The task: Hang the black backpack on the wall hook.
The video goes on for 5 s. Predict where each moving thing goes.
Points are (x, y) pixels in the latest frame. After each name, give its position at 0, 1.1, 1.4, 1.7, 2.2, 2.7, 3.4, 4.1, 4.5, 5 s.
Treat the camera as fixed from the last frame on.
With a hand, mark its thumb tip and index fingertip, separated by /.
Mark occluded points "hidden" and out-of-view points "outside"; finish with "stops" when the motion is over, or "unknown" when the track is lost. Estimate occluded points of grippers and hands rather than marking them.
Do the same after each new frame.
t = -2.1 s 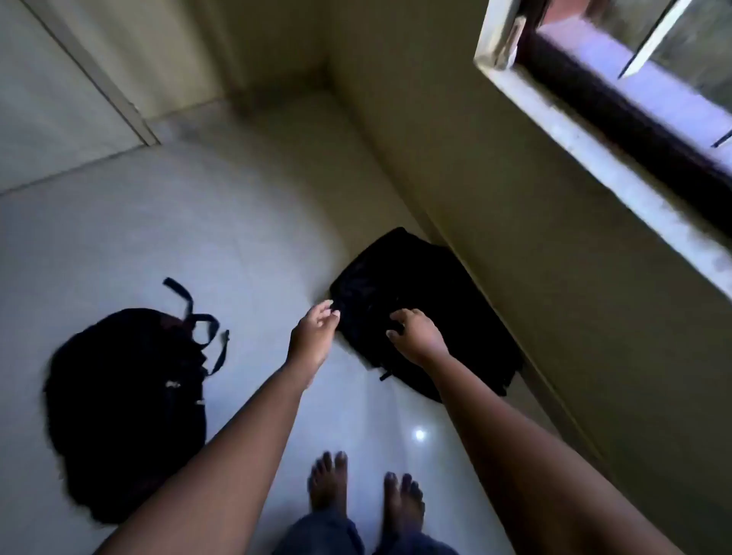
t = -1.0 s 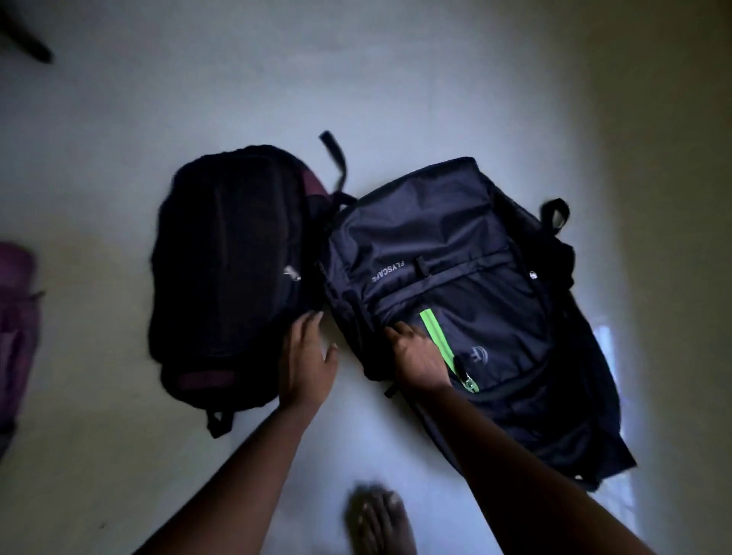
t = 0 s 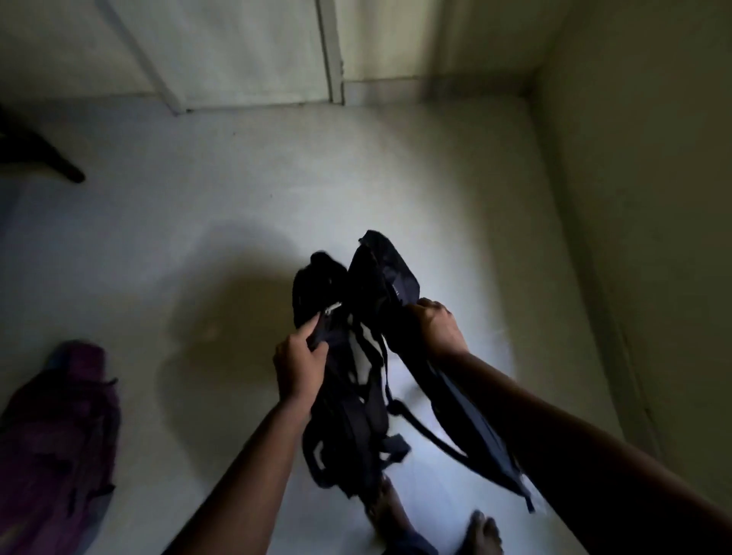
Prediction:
black backpack with maroon trim: (340, 383) (484, 254) (481, 230) (437, 215) (423, 185) (425, 178) (452, 43) outside hidden hidden
dark blue backpack with green zipper: (417, 349) (505, 247) stops
left hand: (326, 341)/(322, 308) (530, 134)/(513, 135) (559, 60)/(526, 85) (522, 82)/(491, 99) (473, 25)/(472, 34) (461, 5)/(451, 29) outside unknown
right hand: (406, 328)/(408, 316) (592, 142)/(593, 149) (565, 96)/(573, 122) (521, 33)/(526, 76) (503, 17)/(502, 52) (480, 24)/(486, 30) outside unknown

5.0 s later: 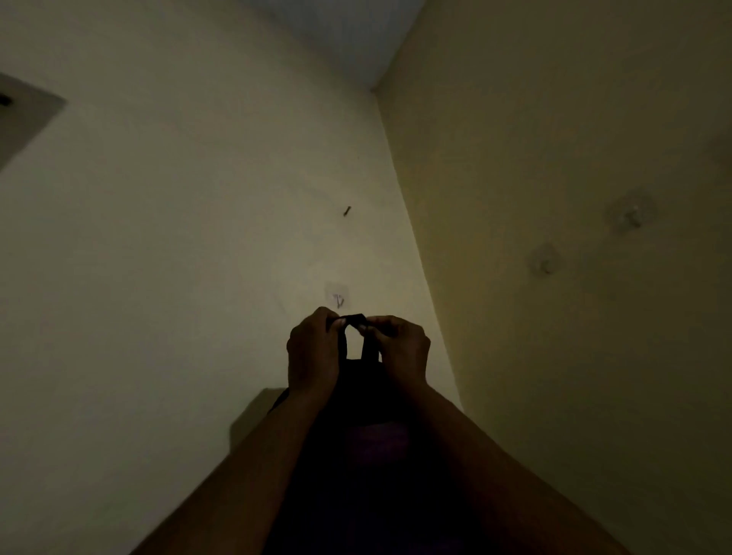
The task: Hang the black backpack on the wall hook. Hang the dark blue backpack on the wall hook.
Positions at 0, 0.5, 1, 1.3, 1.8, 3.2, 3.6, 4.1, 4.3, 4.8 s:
black backpack with maroon trim: (372, 469) (348, 400) (357, 409) (360, 414) (389, 469) outside stops
left hand: (337, 315)/(337, 320) (333, 286)/(331, 289) (334, 300)/(326, 299) (335, 305)/(326, 312) (348, 327)/(359, 342) unknown
right hand: (362, 324)/(364, 321) (357, 297)/(354, 293) (343, 310)/(347, 309) (351, 313)/(350, 313) (394, 347)/(385, 359) unknown

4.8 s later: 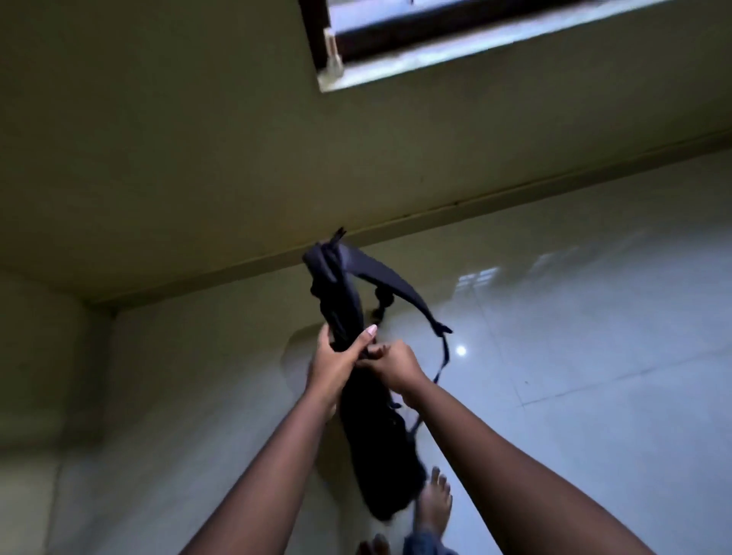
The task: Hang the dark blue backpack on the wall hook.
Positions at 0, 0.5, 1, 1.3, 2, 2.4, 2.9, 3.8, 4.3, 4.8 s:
dark blue backpack with green zipper: (366, 395) outside outside outside outside outside hidden hidden hidden hidden
left hand: (369, 326)/(338, 327) (218, 532)/(225, 496) outside unknown
right hand: (349, 368)/(353, 375) outside/(265, 507) outside outside outside unknown

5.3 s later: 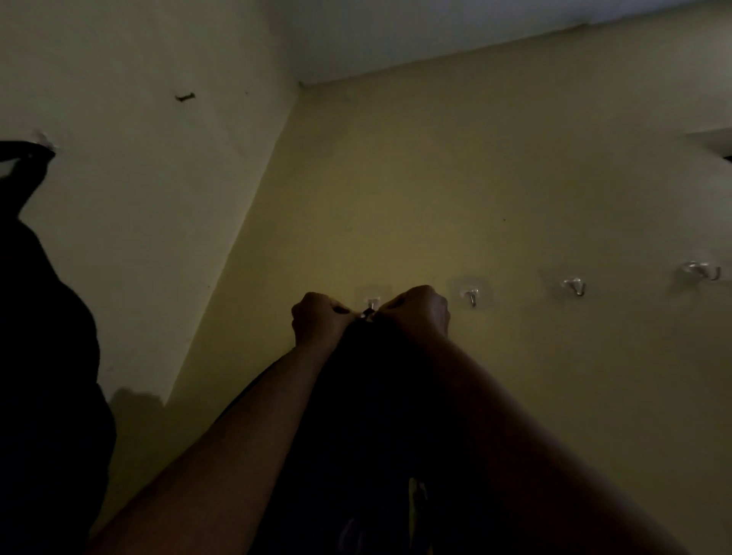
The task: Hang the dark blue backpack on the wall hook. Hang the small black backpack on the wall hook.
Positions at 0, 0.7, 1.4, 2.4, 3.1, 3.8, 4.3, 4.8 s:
dark blue backpack with green zipper: (366, 446) (379, 525) hidden hidden hidden hidden hidden hidden
right hand: (385, 309)/(389, 312) (403, 330)/(404, 326) unknown

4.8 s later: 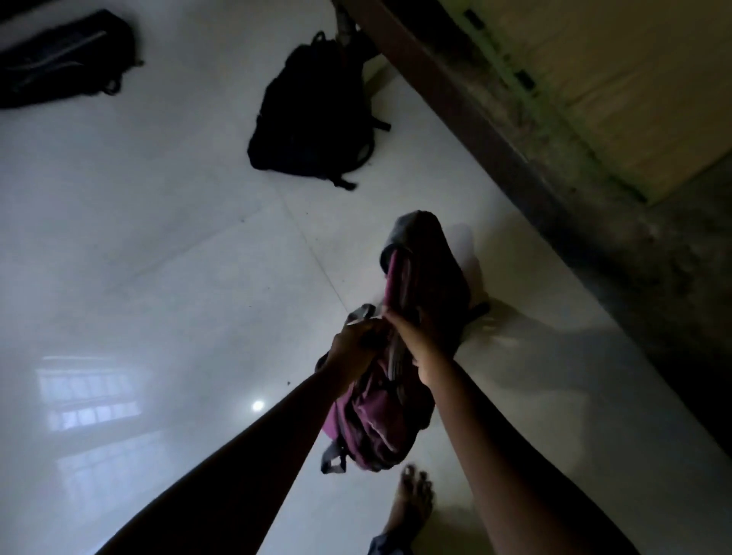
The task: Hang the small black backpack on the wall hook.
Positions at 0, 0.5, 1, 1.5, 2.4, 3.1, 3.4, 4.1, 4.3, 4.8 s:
purple backpack: (400, 349) (331, 249) (331, 193) (333, 190) (84, 258) outside outside outside stops
small black backpack: (311, 114) (311, 114) (311, 114) (302, 110) outside hidden hidden hidden hidden hidden
left hand: (383, 336)/(387, 330) (283, 166)/(294, 168) (248, 134)/(236, 141) (267, 136)/(265, 144) outside unknown
right hand: (376, 306)/(399, 303) (340, 163)/(367, 183) (287, 148)/(295, 154) (287, 147)/(292, 153) outside outside unknown

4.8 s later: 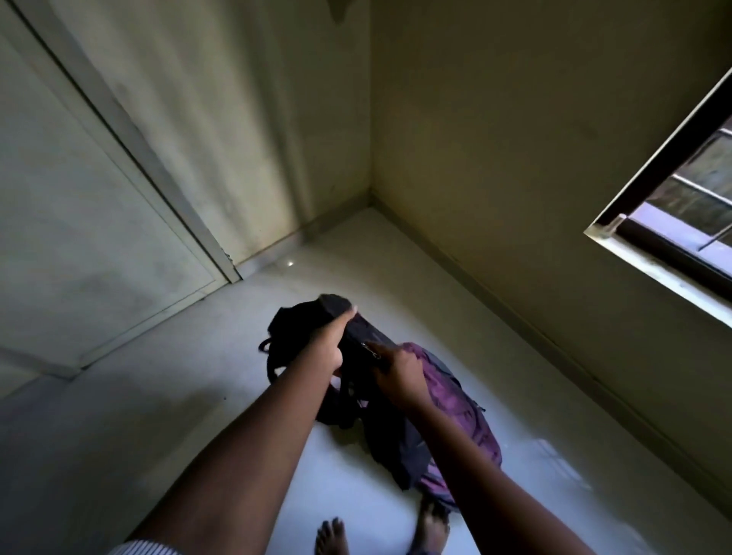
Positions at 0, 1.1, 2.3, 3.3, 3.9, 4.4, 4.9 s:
small black backpack: (355, 378) (306, 352) (281, 404) (197, 327) outside outside outside
left hand: (361, 310)/(356, 329) (302, 303)/(272, 313) (268, 362)/(282, 337) (221, 166)/(232, 180) outside outside outside
right hand: (370, 358)/(362, 338) (320, 342)/(320, 335) (313, 331)/(332, 340) (251, 180)/(247, 188) outside outside outside

